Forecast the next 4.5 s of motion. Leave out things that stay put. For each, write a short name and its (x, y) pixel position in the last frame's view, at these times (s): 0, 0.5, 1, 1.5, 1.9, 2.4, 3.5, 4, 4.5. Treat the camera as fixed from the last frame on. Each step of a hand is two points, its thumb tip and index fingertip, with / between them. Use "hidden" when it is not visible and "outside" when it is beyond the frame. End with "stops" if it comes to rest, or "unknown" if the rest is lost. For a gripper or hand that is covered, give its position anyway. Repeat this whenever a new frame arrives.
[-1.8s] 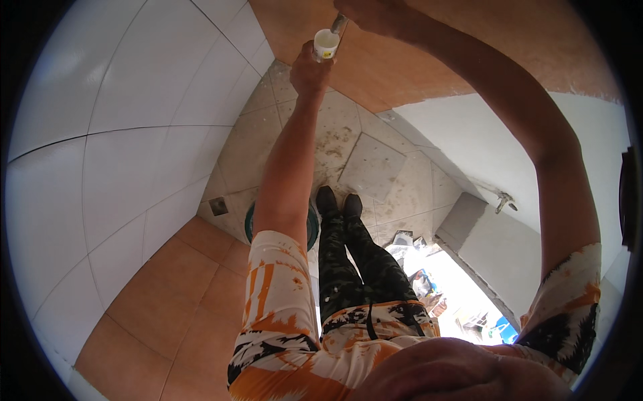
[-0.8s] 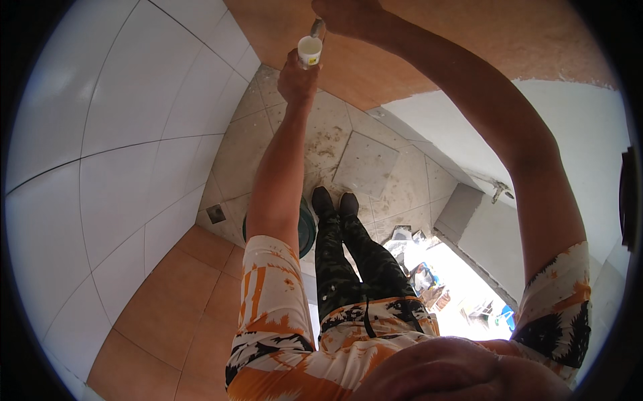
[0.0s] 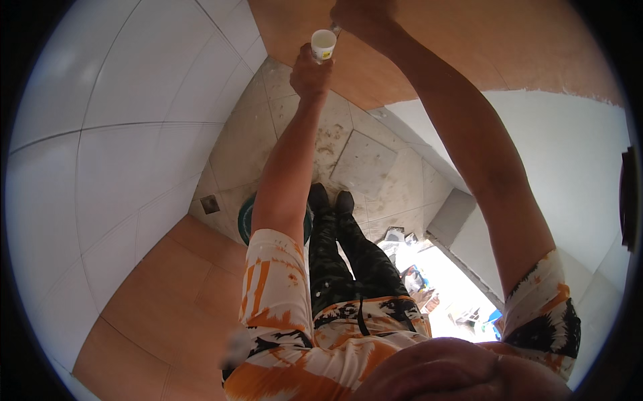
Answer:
white and yellow plastic tube: (323, 46) (329, 46) (322, 49) (280, 130) (245, 185) (330, 231) (475, 200) (478, 191) (469, 190)
left hand: (333, 61)/(312, 47) (336, 61)/(315, 48) (324, 65)/(308, 54) (285, 138)/(260, 129) (263, 183)/(234, 175) (342, 239)/(314, 230) (471, 210)/(476, 195) (474, 199)/(481, 185) (464, 196)/(471, 186)
right hand: (342, 8)/(348, 9) (342, 14)/(354, 7) (340, 10)/outside outside (328, 79)/(329, 63) (409, 227)/(404, 213) (405, 301)/(407, 294) (388, 308)/(395, 302) (432, 291)/(436, 293)

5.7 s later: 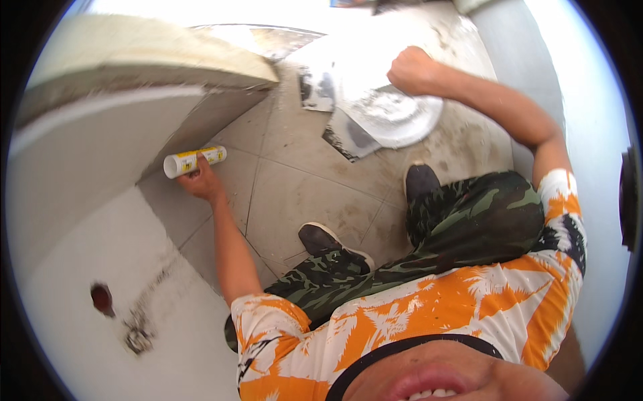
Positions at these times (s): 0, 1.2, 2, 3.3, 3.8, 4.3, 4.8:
white and yellow plastic tube: (195, 160) (291, 120) (359, 106) (310, 90) (230, 129) (206, 145) (204, 139)
left hand: (200, 152)/(185, 156) (284, 129)/(267, 108) (343, 128)/(338, 99) (312, 112)/(294, 92) (242, 130)/(225, 126) (216, 138)/(199, 142) (211, 134)/(193, 140)
right hand: (404, 79)/(406, 79) (410, 69)/(412, 63) (412, 61)/(415, 58) (438, 97)/(450, 97) (412, 82)/(413, 82) (399, 77)/(401, 76) (414, 75)/(417, 75)

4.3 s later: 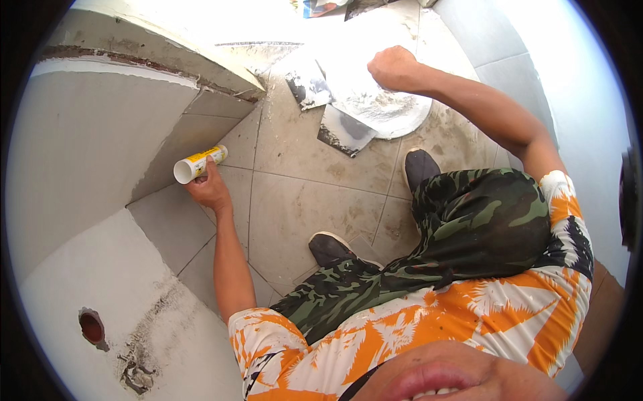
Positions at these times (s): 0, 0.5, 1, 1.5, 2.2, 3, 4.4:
white and yellow plastic tube: (200, 163) (197, 158) (196, 156) (185, 173) (172, 192) stops
small putty knife with dark handle: hidden hidden hidden (413, 77) (427, 87) (423, 111) hidden
left hand: (208, 156)/(191, 162) (203, 152)/(185, 161) (205, 153)/(190, 161) (194, 160)/(187, 167) (177, 183)/(173, 198) (394, 163)/(386, 135) (401, 160)/(397, 136)
right hand: (384, 75)/(385, 75) (399, 72)/(401, 71) (418, 73)/(417, 72) (419, 74)/(427, 67) (434, 84)/(437, 78) (427, 111)/(437, 112) (363, 64)/(366, 67)

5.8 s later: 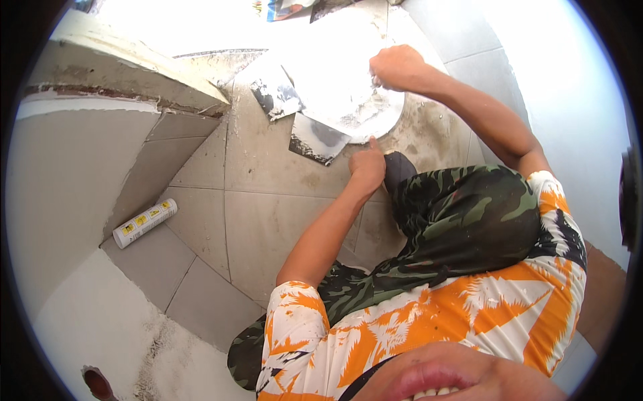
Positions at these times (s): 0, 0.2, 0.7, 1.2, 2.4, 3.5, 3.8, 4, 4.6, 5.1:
small putty knife with dark handle: (375, 83) (378, 81) hidden hidden hidden hidden hidden hidden (354, 82) (362, 85)
right hand: (386, 74)/(388, 72) (387, 72)/(388, 70) (386, 75)/(387, 74) (385, 92)/(384, 91) (401, 62)/(400, 61) (358, 63)/(357, 62) (343, 56)/(342, 55) (342, 58)/(341, 57) (377, 78)/(379, 76) (390, 74)/(391, 72)

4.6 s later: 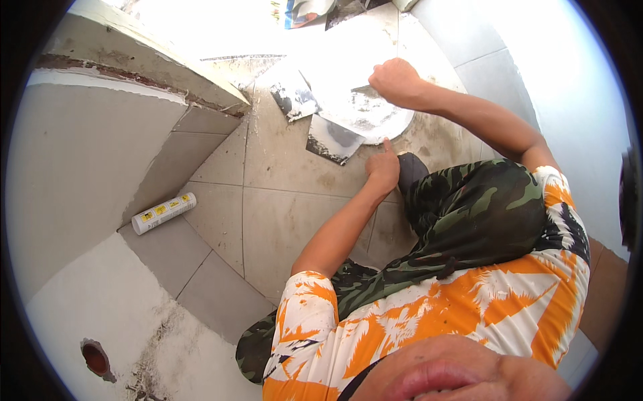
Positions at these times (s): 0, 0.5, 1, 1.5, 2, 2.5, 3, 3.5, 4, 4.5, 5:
white and yellow plastic tube: (164, 213) (164, 213) (164, 213) (164, 213) (164, 213) (165, 212) (164, 213) (164, 213) (263, 146) (352, 106) (348, 101)
small putty knife with dark handle: (367, 90) (374, 92) (373, 124) (369, 108) (389, 75) (395, 81) (401, 86) (407, 91) (379, 97) hidden hidden
left hand: (388, 167)/(382, 138) (386, 168)/(383, 142) (389, 168)/(382, 140) (389, 171)/(383, 141) (241, 191)/(231, 205) (166, 212)/(158, 222) (164, 210)/(156, 218) (165, 208)/(155, 215) (266, 165)/(247, 148) (338, 132)/(325, 114) (336, 128)/(324, 108)
right hand: (388, 86)/(390, 84) (401, 82)/(401, 80) (396, 120)/(397, 117) (392, 95)/(392, 92) (396, 71)/(397, 67) (415, 62)/(418, 59) (416, 69)/(415, 67) (417, 87)/(420, 86) (390, 86)/(385, 80) (384, 74)/(383, 71) (395, 79)/(391, 74)

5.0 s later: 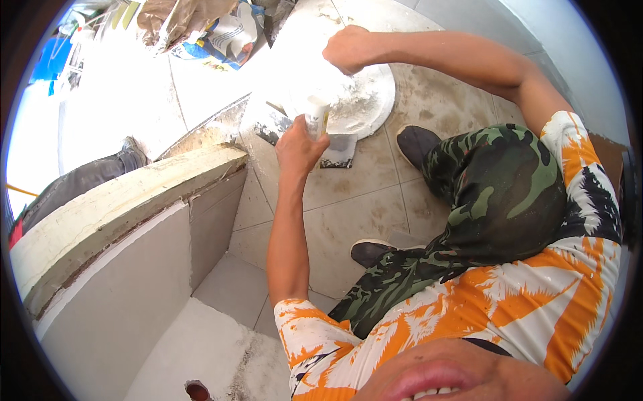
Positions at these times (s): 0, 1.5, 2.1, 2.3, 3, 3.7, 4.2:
white and yellow plastic tube: (315, 117) (253, 237) (252, 240) (250, 241) (249, 249) (251, 246) (248, 243)
small putty knife with dark handle: hidden (326, 93) (346, 105) (341, 92) (327, 94) (315, 96) (337, 89)
left hand: (325, 138)/(306, 125) (278, 224)/(260, 225) (278, 223)/(259, 224) (277, 221)/(258, 221) (282, 227)/(263, 226) (284, 224)/(264, 223) (282, 219)/(263, 220)
right hand: (353, 64)/(347, 60) (336, 78)/(337, 74) (367, 88)/(368, 86) (358, 76)/(359, 74) (309, 68)/(313, 64) (322, 80)/(327, 75) (352, 74)/(351, 72)

